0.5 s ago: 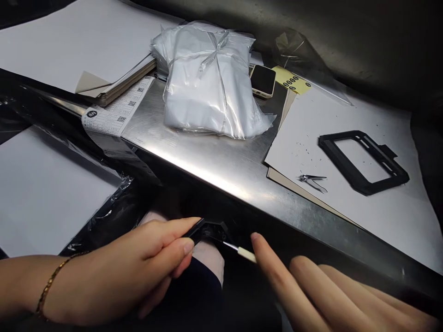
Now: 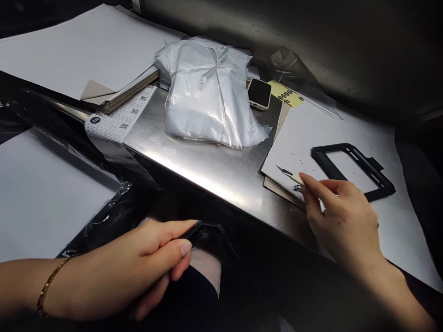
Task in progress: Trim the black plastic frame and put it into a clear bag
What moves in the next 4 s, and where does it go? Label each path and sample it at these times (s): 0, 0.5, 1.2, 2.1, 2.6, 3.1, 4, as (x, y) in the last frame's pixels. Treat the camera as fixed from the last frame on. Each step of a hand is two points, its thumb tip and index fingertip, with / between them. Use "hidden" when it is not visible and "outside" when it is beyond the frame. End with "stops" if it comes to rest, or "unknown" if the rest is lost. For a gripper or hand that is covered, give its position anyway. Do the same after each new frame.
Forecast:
black plastic frame: (211, 242) (214, 239) (209, 238) hidden hidden (167, 218) (159, 264)
cream-handled craft knife: (303, 182) (313, 201) stops
single clear plastic bag: hidden hidden hidden hidden (203, 109) (222, 178) (175, 246)
left hand: (194, 242)/(182, 274) (201, 234)/(191, 270) (196, 235)/(185, 270) unknown
right hand: (304, 188)/(298, 173) (239, 249)/(224, 250) (226, 262)/(225, 274) (229, 229)/(227, 221) (211, 116)/(212, 111) (221, 192)/(223, 208) (203, 237)/(198, 240)

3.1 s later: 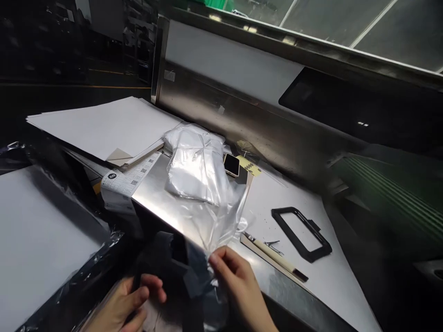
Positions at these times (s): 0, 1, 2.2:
black plastic frame: (166, 272) outside outside
single clear plastic bag: (211, 235) (163, 311) outside
left hand: (155, 278)/(161, 290) (129, 314)/(123, 318) (134, 307)/(128, 329)
right hand: (211, 248)/(212, 263) (191, 300)/(185, 305) outside

